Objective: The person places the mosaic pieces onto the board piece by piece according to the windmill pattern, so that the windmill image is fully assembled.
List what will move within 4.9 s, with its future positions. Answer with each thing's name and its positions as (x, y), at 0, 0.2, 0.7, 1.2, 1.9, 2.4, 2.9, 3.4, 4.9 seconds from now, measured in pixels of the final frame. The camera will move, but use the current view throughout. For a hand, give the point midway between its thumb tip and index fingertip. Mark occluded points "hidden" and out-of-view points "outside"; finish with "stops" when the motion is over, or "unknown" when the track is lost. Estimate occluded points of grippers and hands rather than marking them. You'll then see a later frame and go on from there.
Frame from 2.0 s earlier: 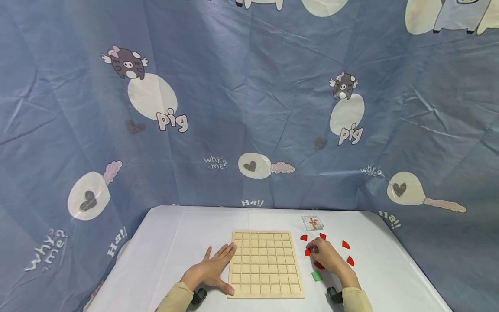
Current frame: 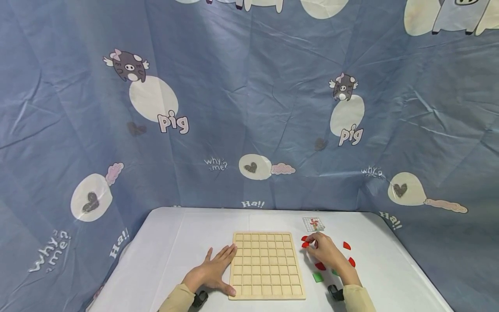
red quarter-circle mosaic piece: (305, 245) (303, 243) (296, 241) (284, 240) (271, 242) (267, 243) stops
right hand: (301, 245) (299, 244) (292, 241) (280, 240) (266, 241) (262, 244) stops

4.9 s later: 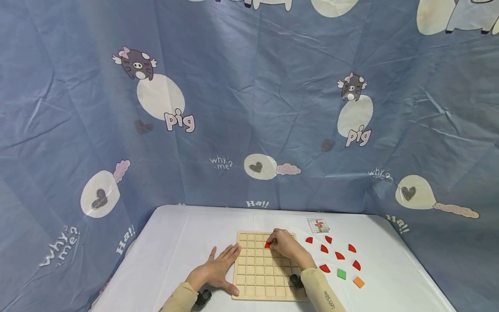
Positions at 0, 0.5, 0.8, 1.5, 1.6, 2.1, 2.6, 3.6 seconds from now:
right hand: (263, 244) (263, 245) (264, 244) (275, 238) (279, 239) (298, 240) (306, 238) (304, 240)

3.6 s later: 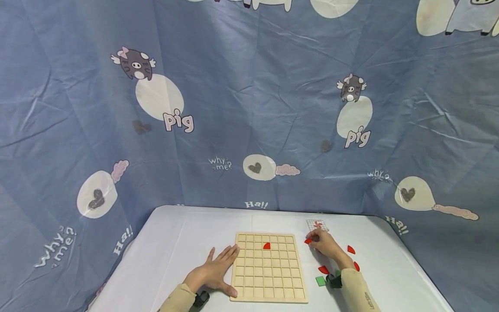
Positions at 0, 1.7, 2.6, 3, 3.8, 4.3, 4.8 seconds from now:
red quarter-circle mosaic piece: (308, 241) (310, 243) (307, 245) (307, 245) (307, 245) (305, 244) (296, 242)
right hand: (303, 242) (304, 244) (301, 246) (301, 246) (302, 247) (300, 247) (290, 244)

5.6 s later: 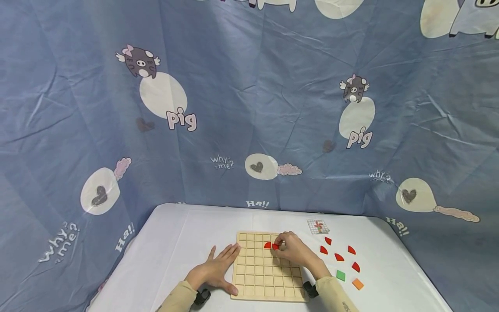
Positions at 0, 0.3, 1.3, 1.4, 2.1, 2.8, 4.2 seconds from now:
red quarter-circle mosaic piece: (275, 246) (269, 250) stops
right hand: (270, 248) (265, 251) (263, 252) (263, 252) (262, 252) (262, 252) (296, 244)

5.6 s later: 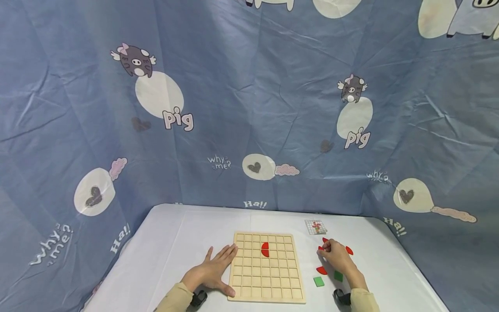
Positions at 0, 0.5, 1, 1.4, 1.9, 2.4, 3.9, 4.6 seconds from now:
red quarter-circle mosaic piece: (320, 248) (321, 249) (319, 252) (319, 252) (319, 251) (318, 251) (299, 252) (279, 252)
right hand: (316, 251) (316, 252) (314, 253) (315, 252) (316, 252) (314, 252) (294, 252) (274, 252)

